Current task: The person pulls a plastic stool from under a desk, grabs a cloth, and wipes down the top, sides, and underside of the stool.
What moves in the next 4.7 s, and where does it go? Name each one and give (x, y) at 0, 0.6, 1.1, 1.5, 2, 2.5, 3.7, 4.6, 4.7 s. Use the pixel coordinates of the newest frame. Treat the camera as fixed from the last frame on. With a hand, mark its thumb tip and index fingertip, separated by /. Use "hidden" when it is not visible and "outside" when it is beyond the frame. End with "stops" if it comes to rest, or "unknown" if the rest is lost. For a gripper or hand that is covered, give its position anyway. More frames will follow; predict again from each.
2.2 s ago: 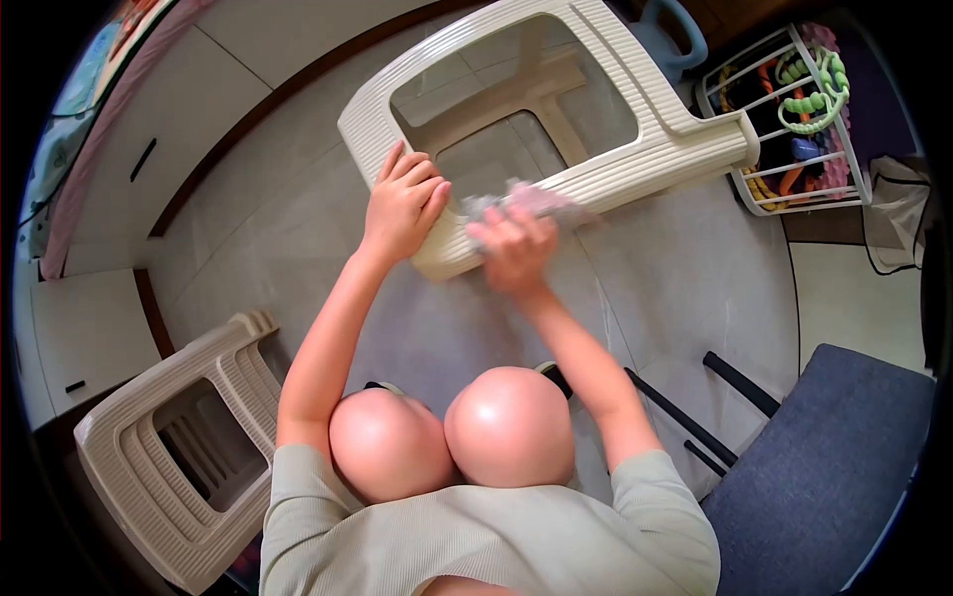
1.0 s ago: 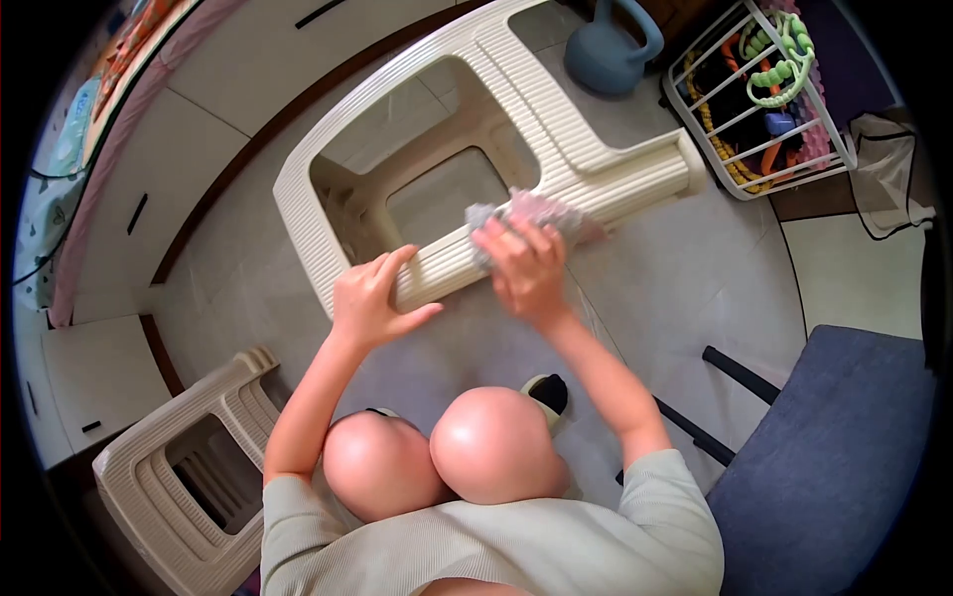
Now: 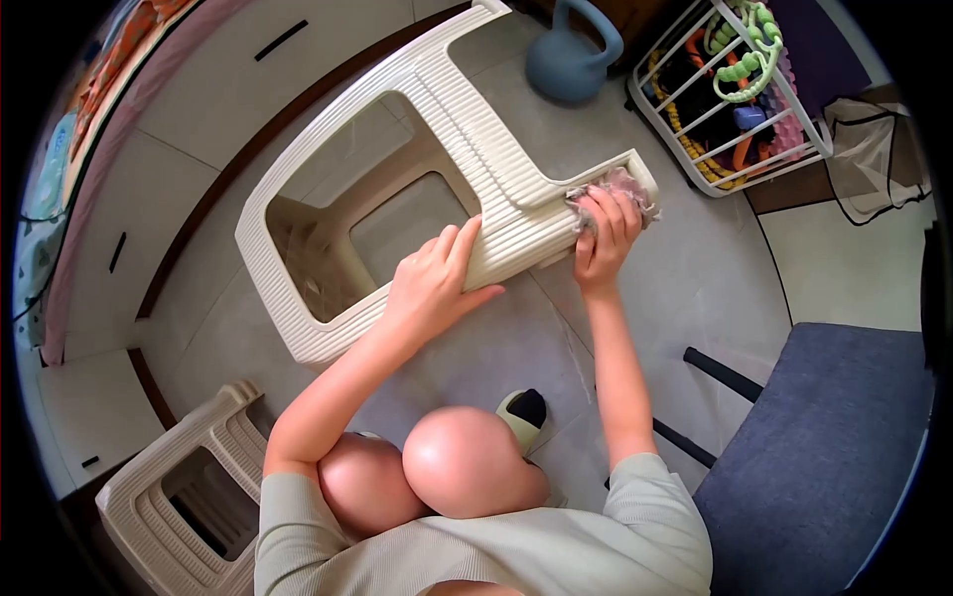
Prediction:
cream plastic stool: (424, 194) (395, 218) (383, 227) (388, 236) (391, 254) (401, 240) (391, 252) stops
gray and pink cloth: (614, 201) (531, 250) (544, 275) (485, 215) (501, 240) (457, 162) (476, 193) (398, 114) (388, 119)
left hand: (494, 290)/(476, 216) (482, 317)/(466, 259) (484, 318)/(468, 235) (488, 340)/(477, 263) (414, 209)/(406, 170) (368, 167)/(386, 110) (365, 169)/(381, 114) (336, 232)/(326, 174) (327, 233)/(327, 187)
right hand: (575, 224)/(573, 199) (496, 291)/(476, 249) (539, 294)/(519, 270) (488, 258)/(477, 213) (512, 284)/(491, 241) (463, 206)/(444, 159) (475, 236)/(458, 183) (406, 152)/(364, 122) (406, 143)/(360, 124)

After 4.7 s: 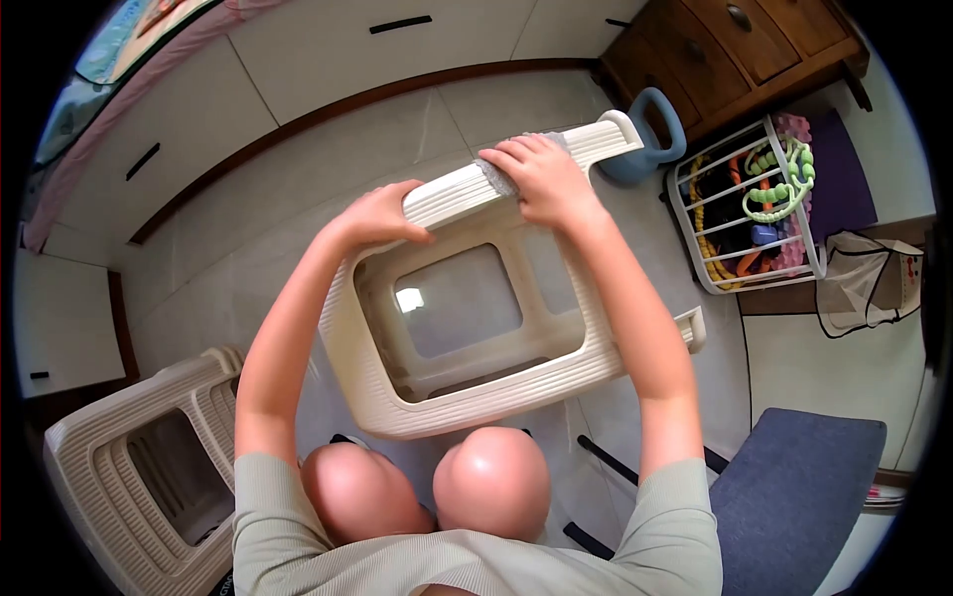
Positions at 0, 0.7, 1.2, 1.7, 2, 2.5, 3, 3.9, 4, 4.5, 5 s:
cream plastic stool: (479, 283) (490, 252) (508, 253) (508, 220) (506, 200) (501, 195) (488, 195) (487, 191) (489, 192) (513, 197) (524, 209)
gray and pink cloth: (521, 159) (596, 206) (612, 280) (599, 281) (590, 265) (471, 285) (439, 300) (534, 257) (567, 245) (469, 297) (542, 257)
left hand: (424, 239)/(425, 193) (430, 285)/(447, 200) (474, 331)/(508, 263) (483, 320)/(534, 258) (487, 291)/(531, 241) (419, 259)/(422, 262) (415, 263)/(416, 272) (423, 264)/(418, 274) (422, 262)/(417, 274) (467, 268)/(463, 263) (495, 253)/(487, 247)
right hand: (527, 186)/(495, 152) (595, 220)/(564, 189) (594, 282)/(590, 269) (569, 285)/(594, 260) (573, 277)/(592, 242) (437, 308)/(437, 274) (407, 317)/(399, 290) (517, 275)/(510, 242) (552, 262)/(552, 226) (417, 321)/(416, 299) (519, 276)/(516, 251)

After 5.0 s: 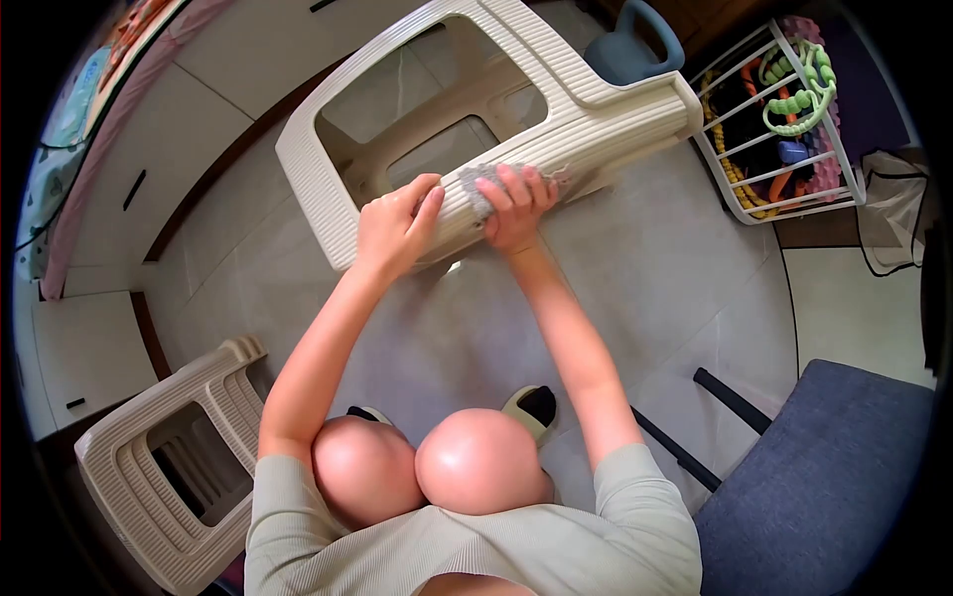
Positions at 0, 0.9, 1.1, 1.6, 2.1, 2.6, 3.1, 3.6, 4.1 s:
cream plastic stool: (469, 134) (427, 156) (417, 154) (434, 156) (440, 158) (437, 155) (431, 159) (410, 159) (416, 217)
gray and pink cloth: (506, 186) (478, 224) (505, 214) (601, 177) (580, 186) (622, 162) (591, 183) (568, 155) (559, 236)
left hand: (440, 190)/(438, 186) (358, 248)/(361, 241) (413, 251)/(403, 202) (488, 250)/(474, 183) (491, 251)/(475, 183) (493, 248)/(477, 181) (495, 255)/(485, 171) (495, 259)/(485, 167) (517, 350)/(514, 273)
right hand: (482, 212)/(473, 184) (457, 248)/(428, 226) (482, 235)/(462, 208) (567, 196)/(561, 165) (543, 211)/(542, 178) (603, 163)/(602, 145) (550, 205)/(556, 166) (547, 165)/(552, 132) (540, 267)/(529, 218)

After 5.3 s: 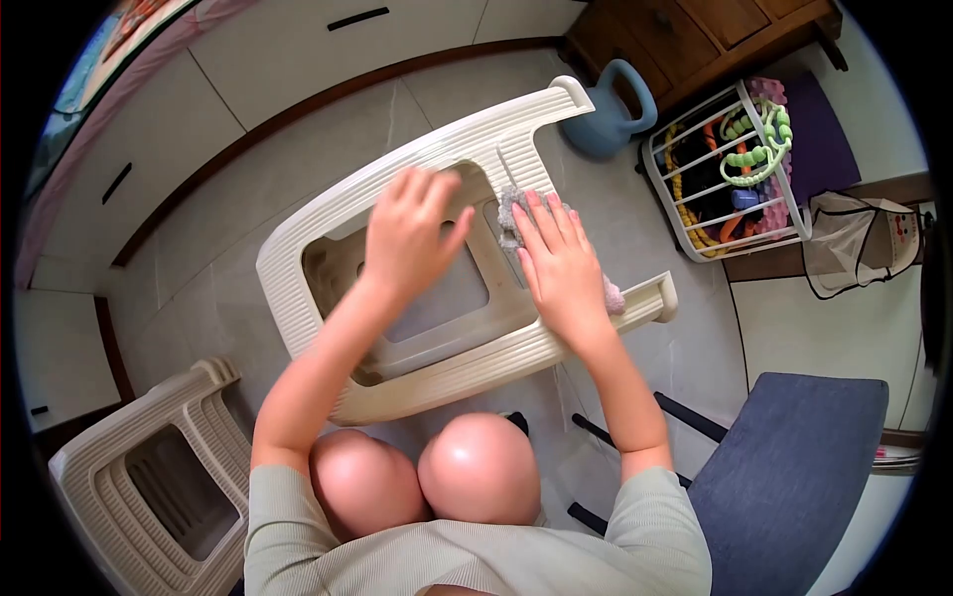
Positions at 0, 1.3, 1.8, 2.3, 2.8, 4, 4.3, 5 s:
cream plastic stool: (444, 261) (434, 255) (423, 268) (410, 276) (428, 273) (422, 270) (423, 269) (409, 220)
gray and pink cloth: (543, 235) (497, 153) (372, 174) (299, 264) (307, 348) (375, 247) (379, 223) (442, 316)
left hand: (464, 211)/(458, 179) (434, 182)/(427, 127) (279, 218)/(295, 216) (237, 235)/(283, 221) (271, 236)/(283, 226) (270, 234)/(279, 234) (294, 257)/(274, 233) (326, 317)/(277, 274)
right hand: (523, 252)/(520, 208) (486, 190)/(484, 145) (369, 217)/(343, 173) (297, 311)/(268, 302) (303, 317)/(267, 317) (378, 198)/(357, 221) (385, 177)/(359, 194) (471, 252)/(434, 282)

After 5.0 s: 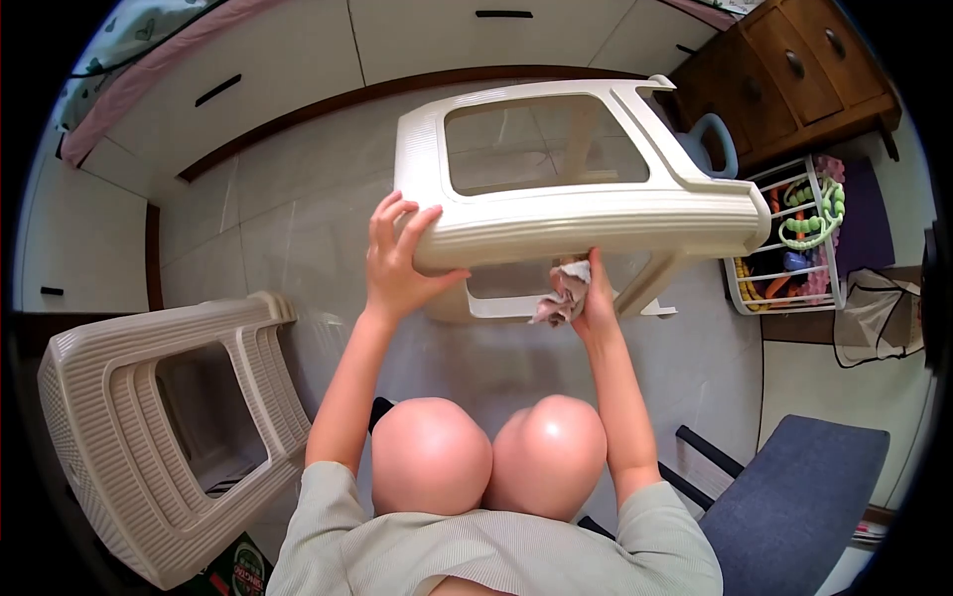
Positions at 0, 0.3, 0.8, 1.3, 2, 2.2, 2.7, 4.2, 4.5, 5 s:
cream plastic stool: (566, 201) (570, 212) (594, 210) (591, 205) (596, 201) (597, 199) (607, 201) (621, 221) (628, 221) (638, 224)
gray and pink cloth: (563, 294) (556, 330) (589, 270) (506, 242) (496, 237) (524, 247) (567, 249) (668, 273) (671, 279) (690, 277)
left hand: (459, 267)/(437, 210) (470, 302)/(475, 245) (505, 281)/(501, 227) (456, 231)/(481, 209) (452, 227)/(481, 211) (459, 230)/(486, 213) (492, 238)/(493, 207) (546, 302)/(575, 246) (626, 299)/(665, 248) (630, 303)/(665, 248)
right hand: (603, 243)/(561, 263) (593, 290)/(551, 292) (583, 293)/(594, 258) (473, 272)/(460, 244) (465, 272)/(452, 254) (500, 279)/(488, 266) (546, 270)/(539, 253) (650, 282)/(652, 267) (635, 293)/(642, 277) (672, 286)/(679, 272)

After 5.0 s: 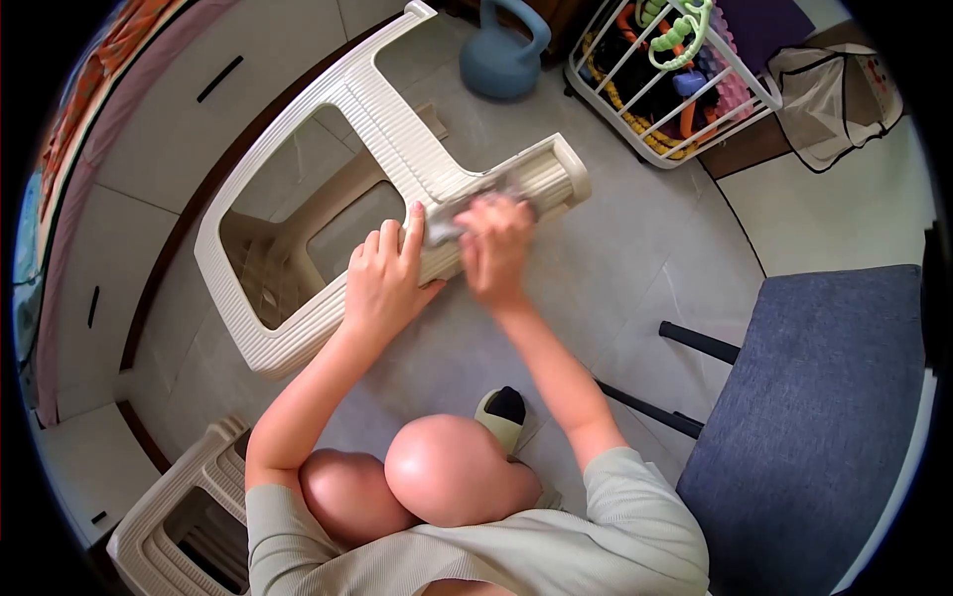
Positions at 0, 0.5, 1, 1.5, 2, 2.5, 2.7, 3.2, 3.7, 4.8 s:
cream plastic stool: (372, 201) (363, 205) (364, 262) (359, 267) (355, 263) (356, 265) (345, 269) (345, 261) (337, 271) (318, 286)
gray and pink cloth: (479, 209) (479, 206) (504, 271) (471, 249) (434, 223) (402, 185) (401, 187) (422, 215) (333, 129) (282, 166)
left hand: (432, 281)/(416, 204) (430, 277)/(415, 203) (468, 346)/(448, 267) (461, 330)/(432, 321) (445, 315)/(424, 320) (455, 316)/(432, 320) (392, 271)/(371, 262) (310, 213)/(285, 167) (309, 210)/(281, 176) (256, 290)/(237, 271)
right hand: (461, 236)/(459, 215) (455, 236)/(461, 214) (473, 302)/(470, 289) (466, 285)/(447, 250) (443, 264)/(417, 226) (410, 223)/(382, 188) (411, 226)/(381, 190) (436, 250)/(402, 210) (329, 157)/(312, 129) (272, 190)/(269, 178)

